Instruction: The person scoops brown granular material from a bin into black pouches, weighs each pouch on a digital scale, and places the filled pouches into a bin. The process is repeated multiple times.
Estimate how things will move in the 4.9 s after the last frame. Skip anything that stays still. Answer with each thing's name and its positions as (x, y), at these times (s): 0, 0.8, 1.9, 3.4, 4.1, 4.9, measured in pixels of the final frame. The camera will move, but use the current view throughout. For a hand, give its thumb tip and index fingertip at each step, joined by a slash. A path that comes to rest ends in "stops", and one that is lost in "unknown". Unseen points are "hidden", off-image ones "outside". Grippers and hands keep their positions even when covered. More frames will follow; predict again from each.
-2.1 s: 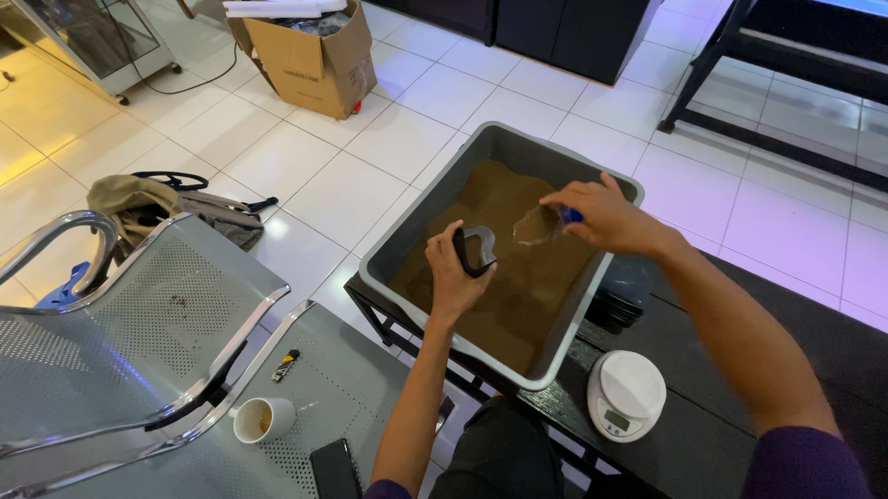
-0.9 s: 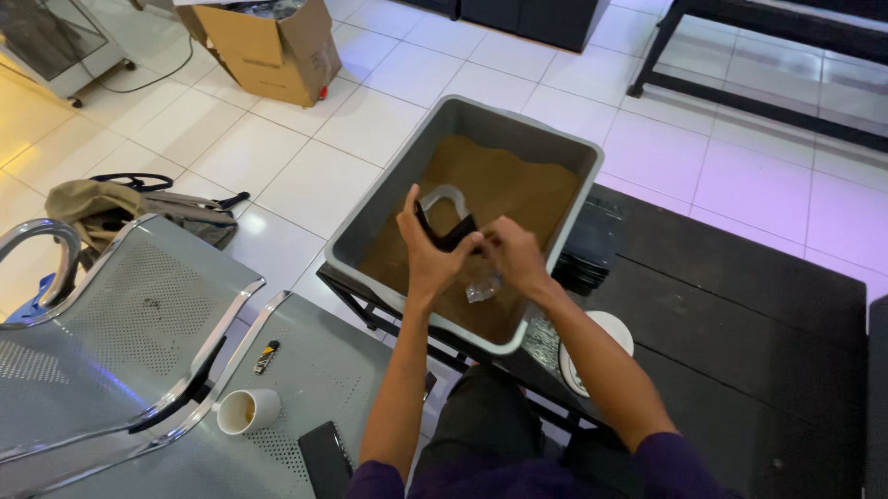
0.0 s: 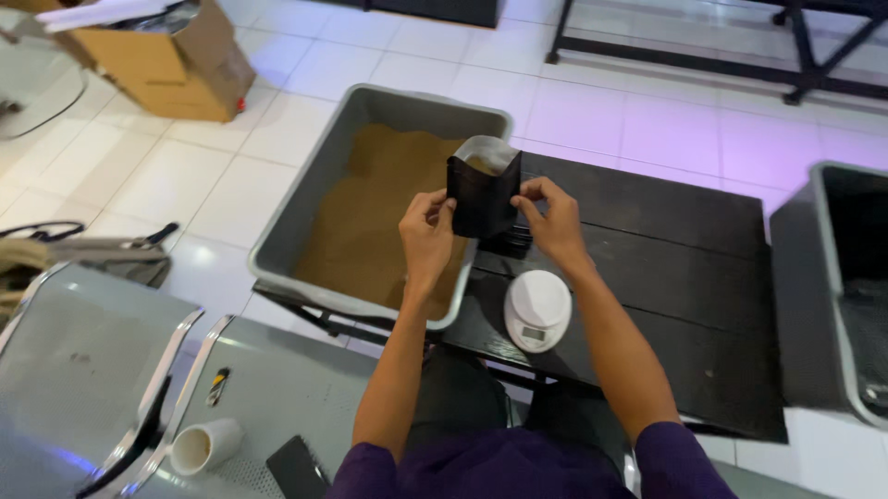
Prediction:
black stand-up pouch: (483, 190) (665, 308) (657, 318) (547, 283) (553, 280) (496, 242)
left hand: (450, 200)/(451, 192) (633, 310)/(634, 303) (628, 316)/(638, 292) (490, 289)/(495, 267) (523, 282)/(525, 270) (483, 259)/(486, 253)
right hand: (514, 197)/(520, 193) (674, 336)/(689, 322) (665, 343)/(678, 330) (591, 304)/(596, 287) (580, 293)/(583, 284) (518, 282)/(543, 234)

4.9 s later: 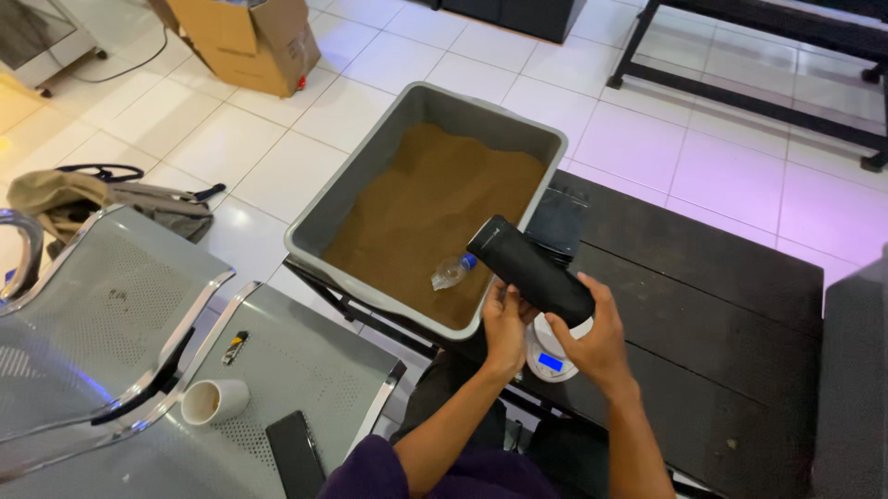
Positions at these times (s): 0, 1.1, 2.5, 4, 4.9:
black stand-up pouch: (530, 270) (549, 289) (597, 321) stops
left hand: (513, 284)/(517, 278) (518, 298)/(523, 285) (525, 313)/(532, 299) (530, 315)/(536, 305) (532, 317)/(539, 303)
right hand: (545, 316)/(581, 272) (582, 311)/(579, 307) (607, 354)/(614, 338) (620, 356)/(627, 342) (622, 357)/(626, 344)

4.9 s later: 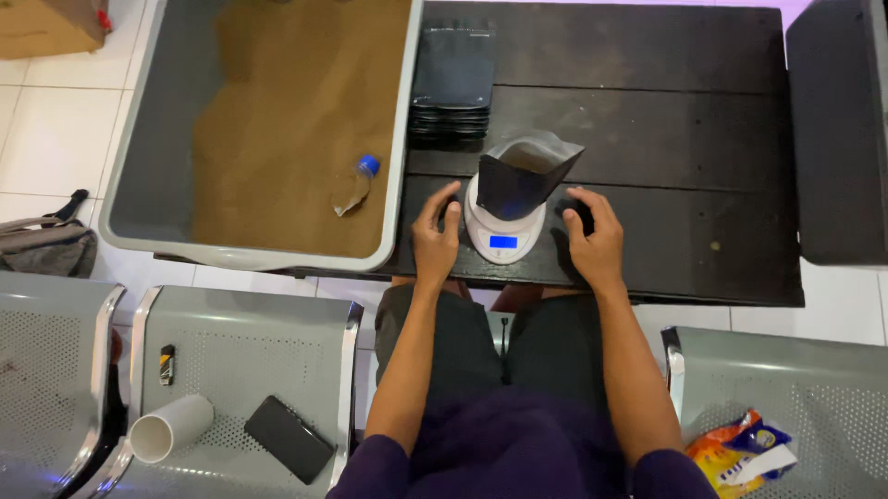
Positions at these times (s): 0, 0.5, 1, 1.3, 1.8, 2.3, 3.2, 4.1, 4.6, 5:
black stand-up pouch: (522, 176) (522, 175) (465, 156) (401, 163) (423, 163) (526, 175) (516, 169) (485, 152) (417, 149) (404, 144)
left hand: (454, 204)/(456, 184) (484, 185)/(487, 173) (452, 177)/(455, 178) (424, 184)/(424, 172) (414, 190)/(413, 171) (479, 189)/(483, 172) (435, 188)/(442, 175) (444, 171)/(454, 171) (430, 185)/(427, 177) (427, 181)/(422, 177)
right hand: (568, 208)/(569, 191) (549, 191)/(553, 185) (505, 216)/(548, 147) (468, 199)/(476, 118) (477, 196)/(497, 154) (537, 203)/(552, 186) (559, 196)/(555, 194) (530, 177)/(534, 175) (449, 207)/(452, 127) (439, 191)/(437, 103)

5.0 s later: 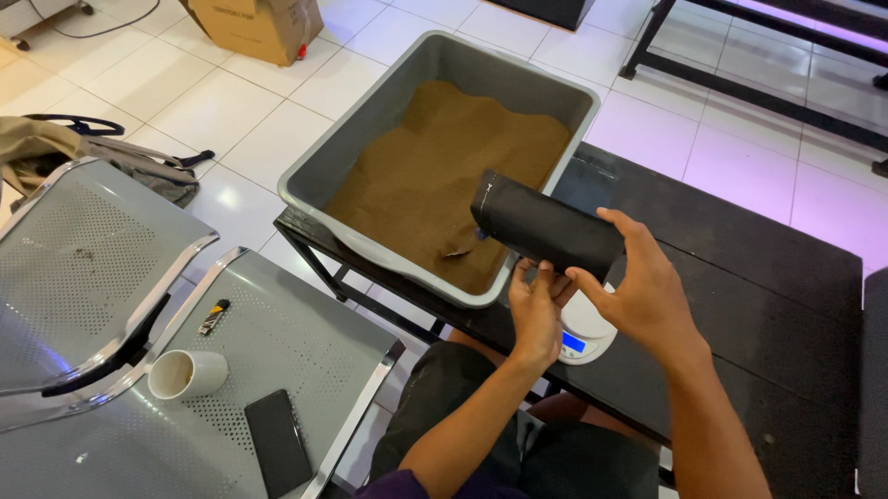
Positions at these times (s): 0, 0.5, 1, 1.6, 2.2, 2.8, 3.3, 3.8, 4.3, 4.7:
black stand-up pouch: (545, 227) (556, 245) (616, 295) (612, 294) (612, 294) (630, 292) (696, 376) (697, 382) (718, 382) (719, 384)
left hand: (545, 263)/(540, 259) (534, 273)/(527, 264) (581, 289)/(579, 273) (539, 272)/(548, 271) (554, 278)/(557, 265) (595, 286)/(599, 278) (674, 341)/(678, 337) (694, 373)/(705, 358) (726, 375)/(736, 366) (729, 379)/(736, 376)
right hand: (573, 271)/(603, 209) (579, 299)/(617, 268) (607, 326)/(647, 300) (662, 325)/(657, 310) (650, 323)/(652, 309) (656, 308)/(654, 307) (725, 392)/(727, 399) (708, 376)/(720, 382) (724, 375)/(737, 375) (721, 376)/(734, 378)

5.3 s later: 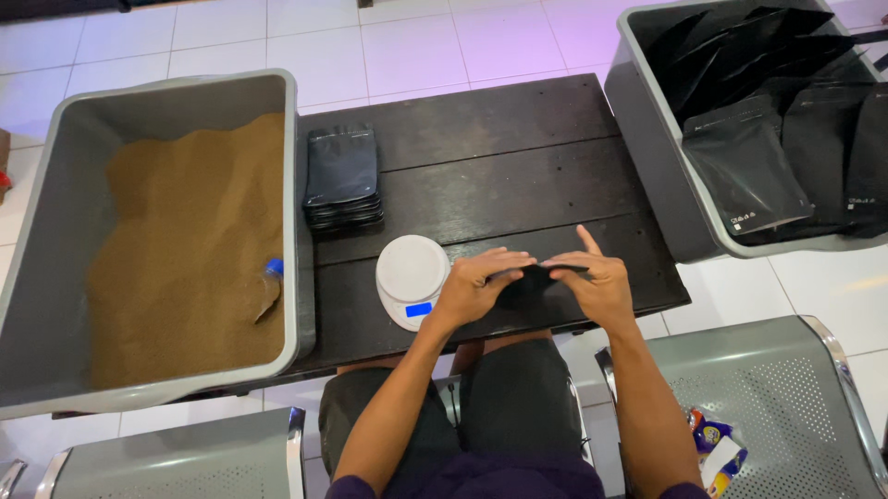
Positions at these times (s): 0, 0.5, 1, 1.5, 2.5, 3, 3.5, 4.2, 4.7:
black stand-up pouch: (533, 280) (536, 281) (529, 283) (614, 223) (804, 173) hidden hidden hidden hidden
black stand-up pouch: (341, 165) (341, 165) (341, 165) (341, 165) (341, 165) (341, 165) (338, 164) (400, 220) (403, 227)
left hand: (523, 269)/(534, 261) (539, 270)/(542, 265) (523, 283)/(523, 243) (608, 216)/(568, 255) (789, 210)/(813, 171) (418, 255)/(410, 230) (351, 299)/(348, 278) (370, 269)/(375, 264) (440, 296)/(431, 294)
right hand: (547, 270)/(546, 267) (537, 270)/(541, 268) (539, 285)/(556, 235) (574, 264)/(647, 217) (795, 168)/(806, 119) (410, 212)/(402, 184) (341, 179)/(345, 175) (509, 215)/(514, 200) (434, 307)/(444, 271)

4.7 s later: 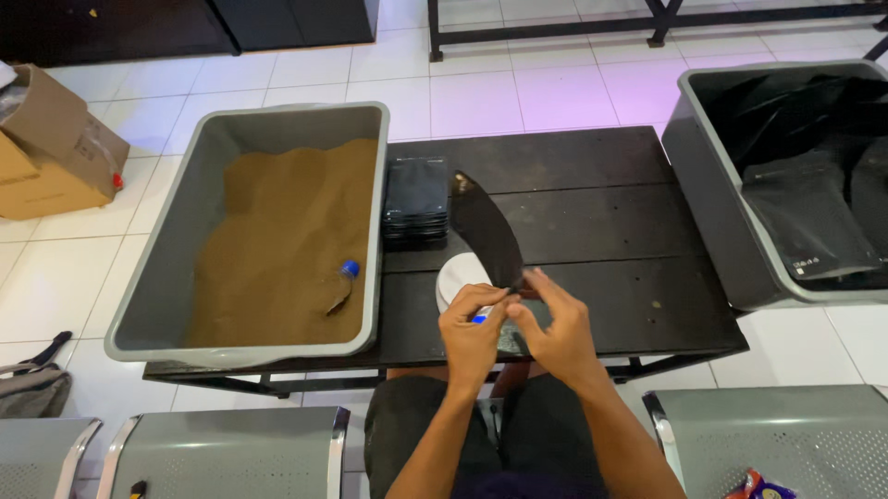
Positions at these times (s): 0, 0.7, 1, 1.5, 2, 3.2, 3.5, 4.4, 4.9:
clear plastic bottle scoop with blue cap: (341, 287) (341, 287) (341, 287) (341, 287) (341, 287) (341, 287) (336, 292) (306, 295) (300, 181)
black stand-up pouch: (487, 231) (476, 270) (497, 231) (543, 262) (559, 287) (200, 238) (187, 250) (170, 254) (253, 245)
left hand: (516, 296)/(509, 292) (500, 300)/(500, 302) (522, 277)/(523, 278) (506, 278)/(471, 250) (484, 256)/(482, 264) (263, 255)/(151, 220) (242, 262)/(142, 243) (219, 254)/(120, 255) (282, 276)/(213, 232)
right hand: (510, 305)/(520, 275) (527, 284)/(535, 286) (551, 282)/(546, 283) (573, 307)/(564, 303) (570, 321)/(574, 295) (337, 241)/(326, 228) (350, 275)/(336, 269) (302, 292)/(294, 286) (328, 184)/(320, 166)

